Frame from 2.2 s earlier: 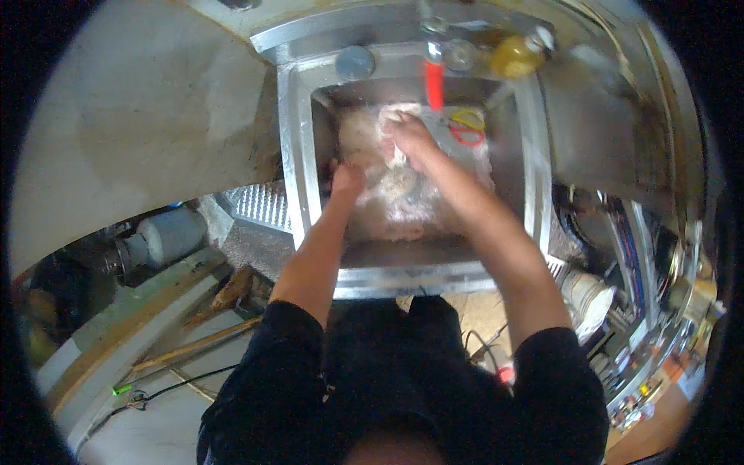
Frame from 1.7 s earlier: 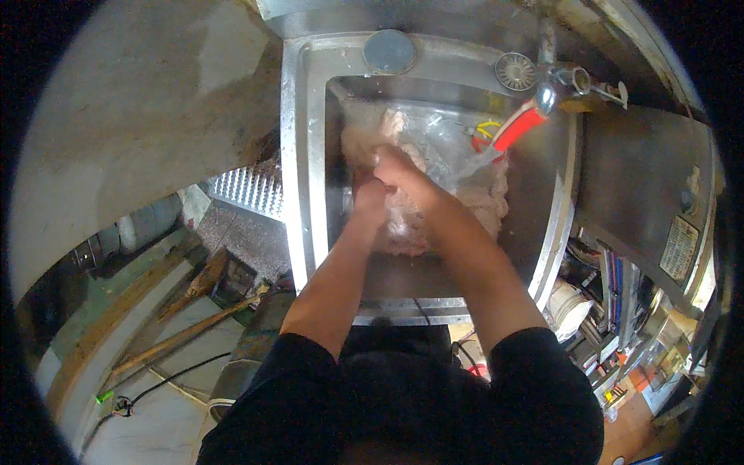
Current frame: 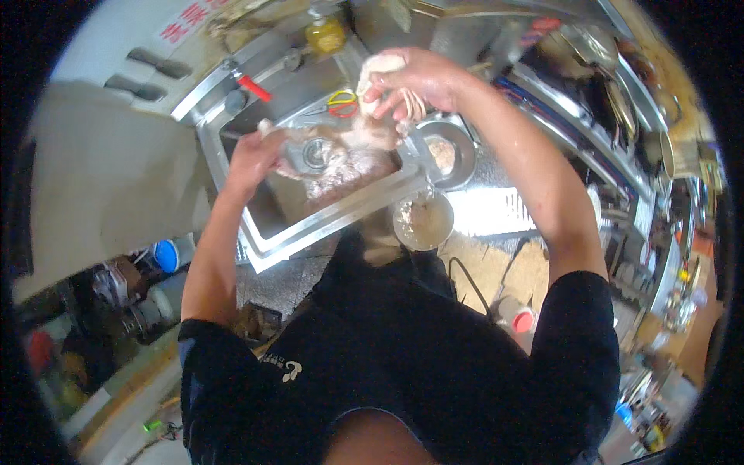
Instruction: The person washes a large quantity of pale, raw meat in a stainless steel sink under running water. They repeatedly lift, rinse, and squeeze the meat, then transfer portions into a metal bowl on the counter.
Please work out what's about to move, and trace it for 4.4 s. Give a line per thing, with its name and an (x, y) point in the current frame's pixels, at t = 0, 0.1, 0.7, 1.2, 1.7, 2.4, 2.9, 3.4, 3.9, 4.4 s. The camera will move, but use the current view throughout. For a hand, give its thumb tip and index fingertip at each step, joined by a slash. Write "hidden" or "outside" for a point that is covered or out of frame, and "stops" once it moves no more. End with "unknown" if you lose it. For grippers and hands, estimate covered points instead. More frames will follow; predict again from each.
scissors with red and yellow handles: (337, 105) (337, 105) (337, 105) (337, 105) (334, 103) (354, 116) (277, 159) (241, 115) (288, 80) (361, 124)
bunched length of pale raw intestine: (385, 95) (423, 72) (484, 124) (439, 154) stops
long strip of pale raw intestine: (291, 142) (290, 161) (260, 174) (184, 149) (182, 147) (162, 141) (184, 129) (191, 124) (217, 145) (238, 178)
left hand: (282, 135)/(283, 148) (270, 151)/(272, 159) (214, 173)/(226, 168) (89, 144)/(104, 119) (132, 152)/(149, 144) (125, 144)/(135, 142) (157, 98)/(172, 104) (197, 111)/(206, 105) (216, 127)/(216, 125) (220, 162)/(222, 162)
right hand: (366, 78)/(364, 79) (397, 49)/(393, 56) (488, 111)/(485, 102) (445, 154)/(444, 152) (343, 107)/(338, 102) (347, 120)/(353, 115) (267, 136)/(257, 178) (228, 92)/(226, 144) (261, 66)/(277, 97) (354, 129)/(357, 130)

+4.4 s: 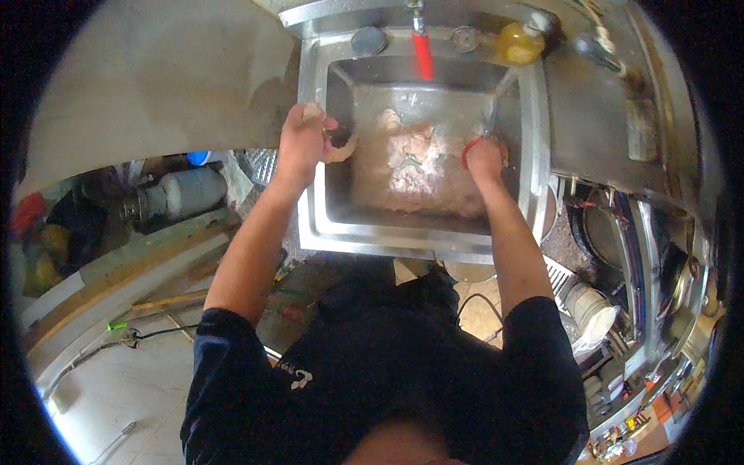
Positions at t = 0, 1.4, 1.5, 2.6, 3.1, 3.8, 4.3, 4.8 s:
long strip of pale raw intestine: (337, 145) (406, 93) (410, 84) (540, 86) (500, 58) (629, 255) (540, 224) (540, 215)
left hand: (322, 114)/(324, 114) (364, 35)/(366, 46) (377, 8)/(393, 11) unknown
right hand: (474, 145)/(475, 146) (477, 176)/(469, 165) (477, 172)/(473, 161) (512, 163)/(500, 152) (530, 184)/(506, 177) (615, 255)/(612, 234) (554, 278)/(553, 269) (540, 237)/(544, 224)

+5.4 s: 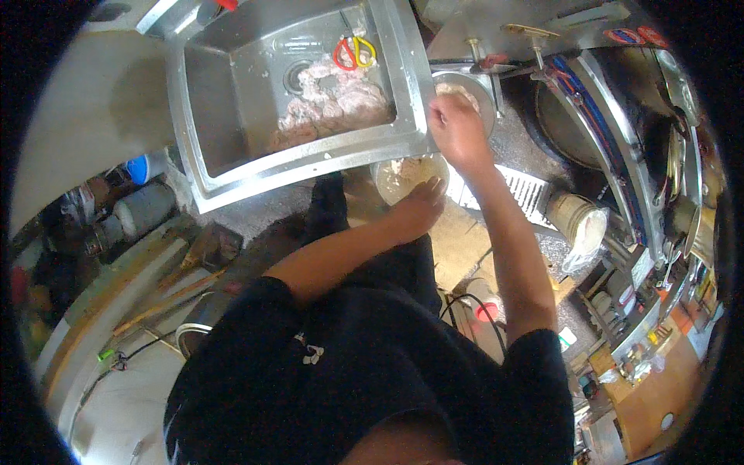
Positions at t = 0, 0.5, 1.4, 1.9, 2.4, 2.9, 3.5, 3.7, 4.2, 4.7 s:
strip of intestine with white fat: hidden hidden (350, 110) (331, 122) (323, 117) (324, 118) (282, 96) (279, 93) (307, 70) (309, 55)
left hand: (436, 213)/(440, 198) (336, 177)/(346, 155) (330, 98)/(330, 92) (318, 134)/(323, 132) (310, 88)/(314, 94) (281, 92)/(283, 94) (246, 72)/(242, 86) (229, 78)/(225, 88) (275, 64)/(300, 59) (267, 45)/(289, 52)
right hand: (438, 113)/(439, 109) (441, 183)/(442, 169) (363, 76)/(383, 74) (305, 94)/(309, 102) (291, 120)/(298, 116) (339, 143)/(337, 134) (268, 104)/(264, 96) (276, 99)/(275, 105) (278, 34)/(261, 70) (281, 39)/(278, 71)

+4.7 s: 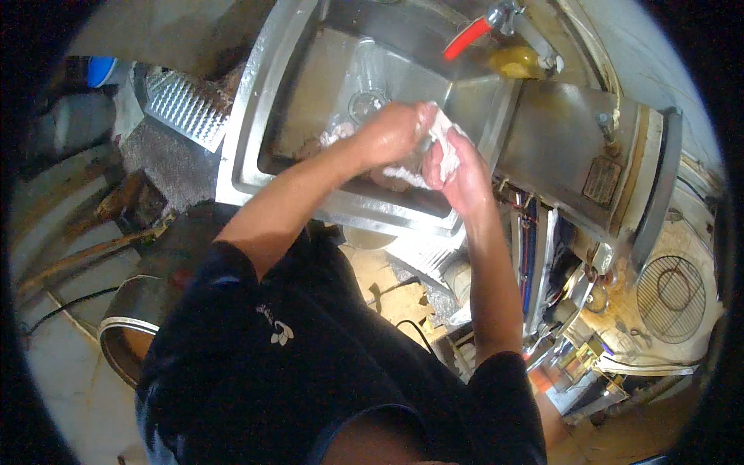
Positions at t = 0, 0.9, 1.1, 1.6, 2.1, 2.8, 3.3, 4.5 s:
strip of intestine with white fat: (442, 142) (479, 153) (482, 145) (458, 145) (411, 134) (443, 134) (407, 138) (396, 126)
left hand: (434, 113)/(425, 119) (439, 96)/(449, 99) (416, 60)/(424, 70) (383, 40)/(395, 59) (402, 102)/(412, 113) (406, 31)/(415, 50) (392, 42)/(401, 60) (370, 47)/(376, 58)
right hand: (456, 131)/(437, 155) (582, 186)/(571, 217) (606, 215)/(597, 245) (604, 226)/(595, 237) (405, 135)/(399, 130) (468, 174)/(460, 170) (429, 188)/(431, 174) (428, 193)/(429, 199)

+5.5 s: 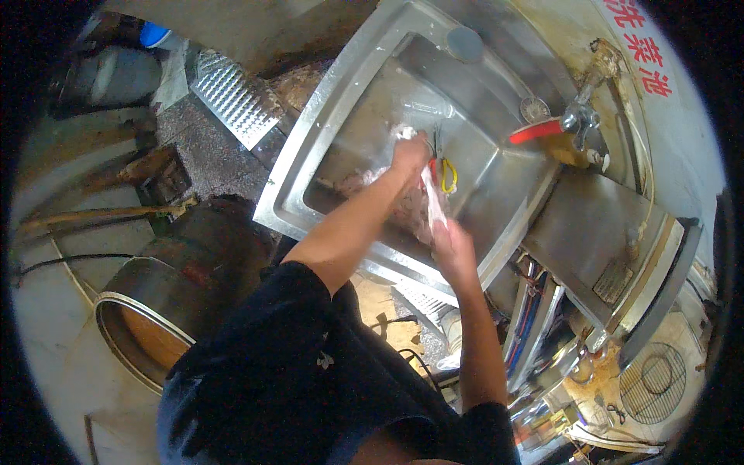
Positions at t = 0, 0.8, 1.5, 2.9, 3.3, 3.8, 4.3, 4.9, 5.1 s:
strip of intestine with white fat: (430, 195) (427, 184) (425, 202) (420, 208) stops
left hand: (428, 136)/(427, 150) (446, 132)/(456, 148) (422, 175)/(419, 160) (435, 329)/(438, 305) (426, 198)/(426, 187) (400, 163)/(402, 156) (394, 154)/(399, 154) (396, 164)/(410, 156) (391, 164)/(395, 156)
right hand: (438, 223)/(432, 230) (438, 191)/(450, 166) (442, 232)/(437, 231) (421, 312)/(431, 305) (419, 311)/(423, 304) (400, 302)/(402, 297) (401, 302)/(405, 296) (400, 299)/(399, 298) (398, 298)/(398, 295)

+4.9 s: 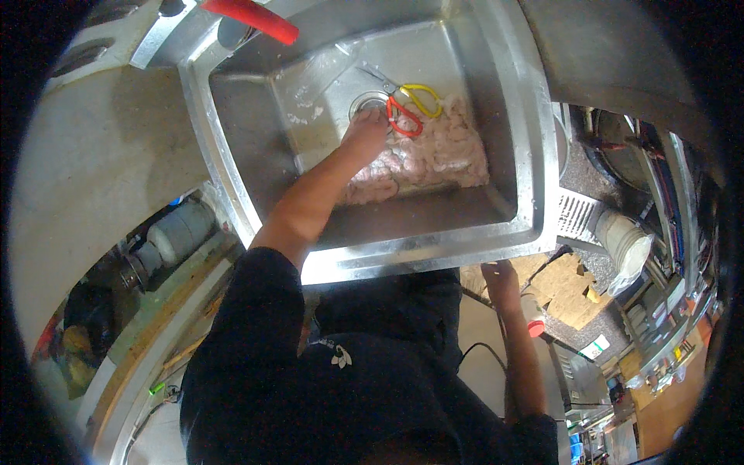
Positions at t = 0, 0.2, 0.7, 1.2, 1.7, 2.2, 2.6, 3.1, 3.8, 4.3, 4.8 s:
left hand: (380, 132)/(387, 112) (378, 136)/(379, 124) (373, 134)/(378, 127) (373, 125)/(378, 123) (372, 127)/(376, 120) (327, 117)/(327, 103) (327, 136)/(321, 129) (353, 148)/(353, 143) (342, 154)/(380, 148) (420, 133)/(417, 119) (460, 105)/(446, 100)
right hand: (486, 265)/(489, 262) (486, 263)/(489, 258) (483, 263)/(485, 258) (487, 262)/(491, 252) (496, 277)/(500, 268) (405, 167)/(396, 153) (381, 130)/(383, 129) (383, 120)/(383, 116) (385, 158)/(381, 147) (501, 282)/(498, 269) (536, 264)/(536, 255)

